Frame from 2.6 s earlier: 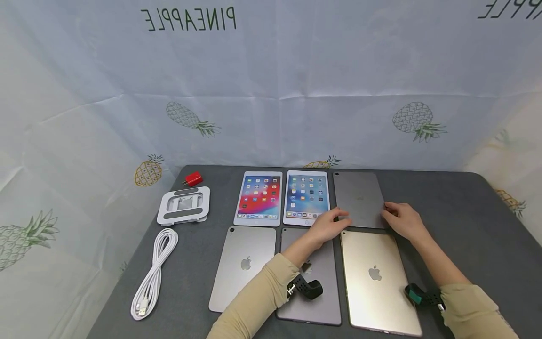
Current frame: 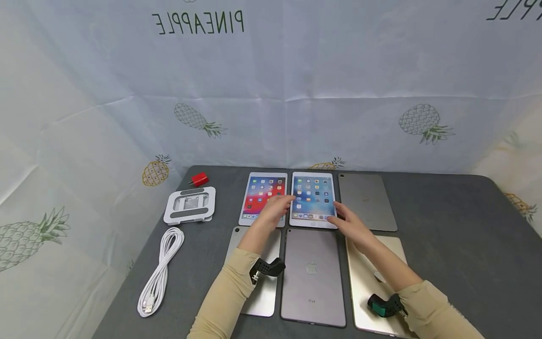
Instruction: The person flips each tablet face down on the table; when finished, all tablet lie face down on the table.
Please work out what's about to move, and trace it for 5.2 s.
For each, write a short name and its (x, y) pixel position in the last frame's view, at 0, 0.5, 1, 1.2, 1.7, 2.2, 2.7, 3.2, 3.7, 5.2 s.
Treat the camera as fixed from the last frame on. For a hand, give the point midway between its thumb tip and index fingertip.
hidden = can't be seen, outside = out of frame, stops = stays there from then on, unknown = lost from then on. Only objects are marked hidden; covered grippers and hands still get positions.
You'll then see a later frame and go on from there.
small gold tablet with blue home screen: (313, 200) (312, 198) (306, 193) (304, 191) (303, 188) (306, 186) (310, 187) (315, 186) (322, 189) (313, 198)
left hand: (292, 198) (288, 198) (287, 192) (288, 188) (294, 182) (305, 181) (309, 184) (313, 194) (317, 210) (304, 210)
right hand: (333, 211) (331, 211) (322, 210) (318, 210) (314, 212) (314, 198) (312, 177) (318, 178) (336, 180) (332, 203)

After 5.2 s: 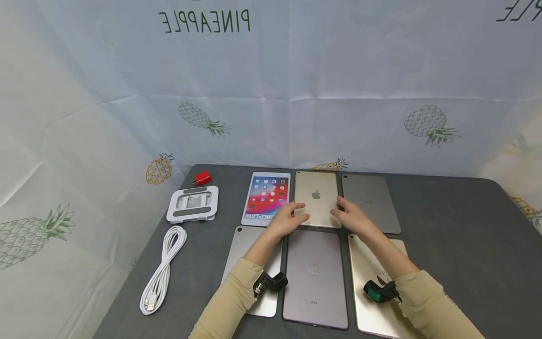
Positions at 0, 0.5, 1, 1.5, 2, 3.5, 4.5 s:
small gold tablet with red home screen: (267, 198) (267, 198) (268, 199) (268, 199) (268, 193) (282, 185) (281, 192)
left hand: (307, 211) (274, 197) (248, 197) (247, 196) (248, 189) (277, 186) (272, 204)
right hand: (336, 204) (300, 207) (287, 209) (286, 209) (285, 209) (281, 181) (299, 196)

